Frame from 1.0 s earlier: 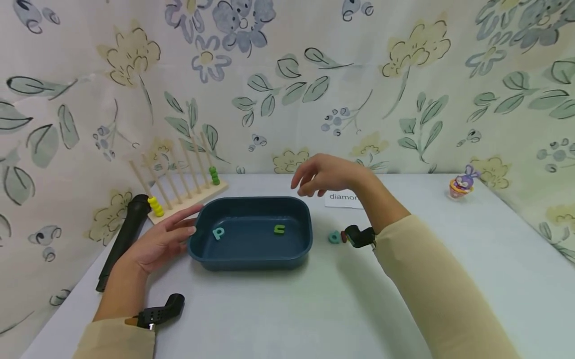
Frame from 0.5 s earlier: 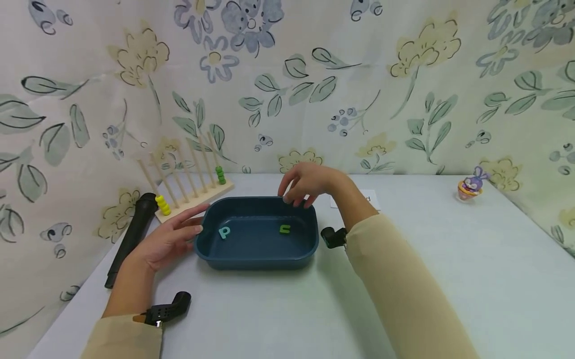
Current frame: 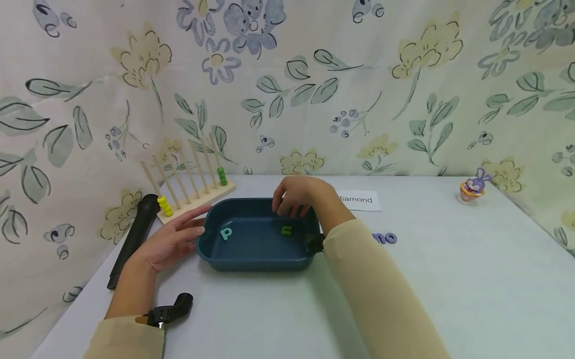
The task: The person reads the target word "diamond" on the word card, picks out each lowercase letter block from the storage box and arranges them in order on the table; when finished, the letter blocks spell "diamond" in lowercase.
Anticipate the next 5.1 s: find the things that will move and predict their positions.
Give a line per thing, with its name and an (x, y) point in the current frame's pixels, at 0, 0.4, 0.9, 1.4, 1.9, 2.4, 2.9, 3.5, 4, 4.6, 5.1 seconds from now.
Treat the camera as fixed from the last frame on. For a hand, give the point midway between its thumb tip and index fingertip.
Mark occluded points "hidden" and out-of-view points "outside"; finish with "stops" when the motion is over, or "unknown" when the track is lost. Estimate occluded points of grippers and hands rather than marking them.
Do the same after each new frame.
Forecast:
green letter n block: (287, 230) (287, 230) (277, 232) (272, 233) (269, 237) (265, 239) (262, 238) (260, 235) (252, 226) (253, 211) (263, 204)
right hand: (277, 214) (284, 227) (276, 233) (273, 235) (272, 238) (265, 239) (263, 241) (260, 238) (253, 229) (253, 214) (263, 207)

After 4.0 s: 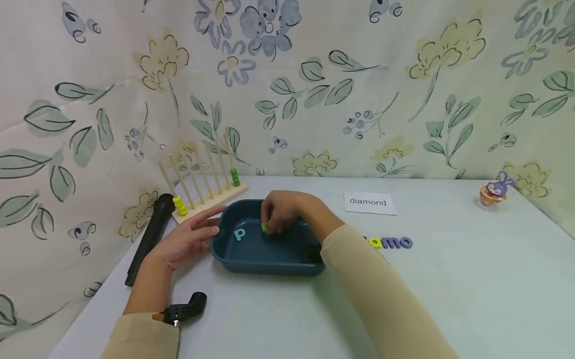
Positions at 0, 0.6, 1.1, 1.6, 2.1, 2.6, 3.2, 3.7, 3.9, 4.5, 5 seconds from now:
green letter n block: (265, 227) (266, 212) (276, 206) (293, 200) (320, 198) (343, 198) (372, 199) (398, 200) (406, 202) (425, 221) (427, 232)
right hand: (265, 229) (265, 215) (276, 208) (293, 204) (320, 200) (342, 200) (372, 201) (399, 202) (408, 204) (427, 226) (428, 235)

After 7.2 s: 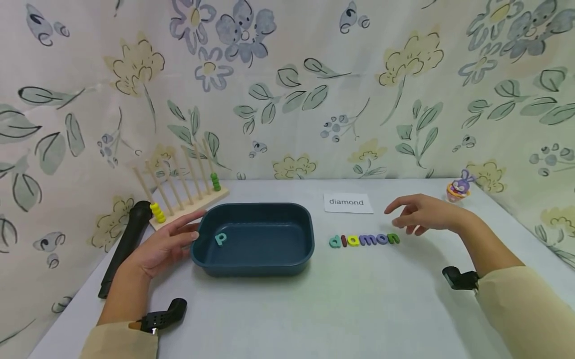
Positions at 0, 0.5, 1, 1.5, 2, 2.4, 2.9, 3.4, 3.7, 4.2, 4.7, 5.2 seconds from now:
teal letter d block: (220, 239) (220, 239) (220, 239) (220, 239) (220, 239) (220, 239) (220, 239) (220, 239) (220, 239) (220, 239) (230, 242) (232, 241)
right hand: (390, 220) (380, 206) (351, 196) (311, 189) (281, 192) (261, 193) (248, 205) (238, 219) (230, 229) (220, 240) (230, 243) (232, 245)

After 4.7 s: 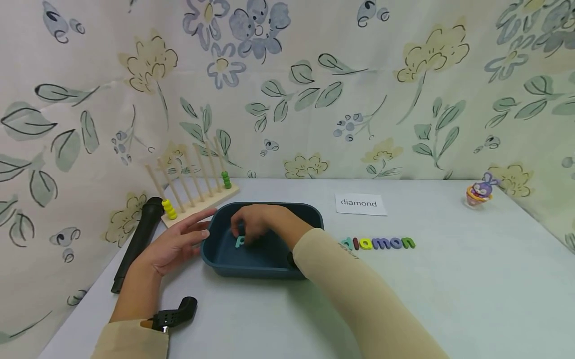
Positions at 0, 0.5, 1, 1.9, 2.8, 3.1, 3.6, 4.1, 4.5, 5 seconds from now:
teal letter d block: (240, 241) (241, 240) (239, 240) (245, 211) (269, 202) (282, 203) (306, 191) (331, 191) (348, 196) (369, 191)
right hand: (240, 242) (241, 245) (240, 244) (240, 216) (266, 205) (279, 205) (306, 192) (330, 193) (348, 197) (371, 194)

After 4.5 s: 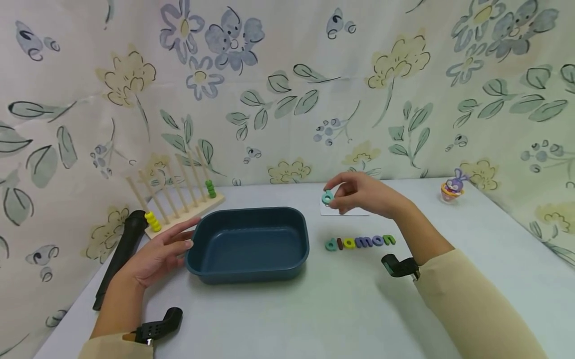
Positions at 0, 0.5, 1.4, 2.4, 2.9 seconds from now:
teal letter d block: (328, 197) (348, 192) (388, 210) (403, 236) (401, 237)
right hand: (328, 199) (349, 194) (391, 212) (405, 238) (403, 239)

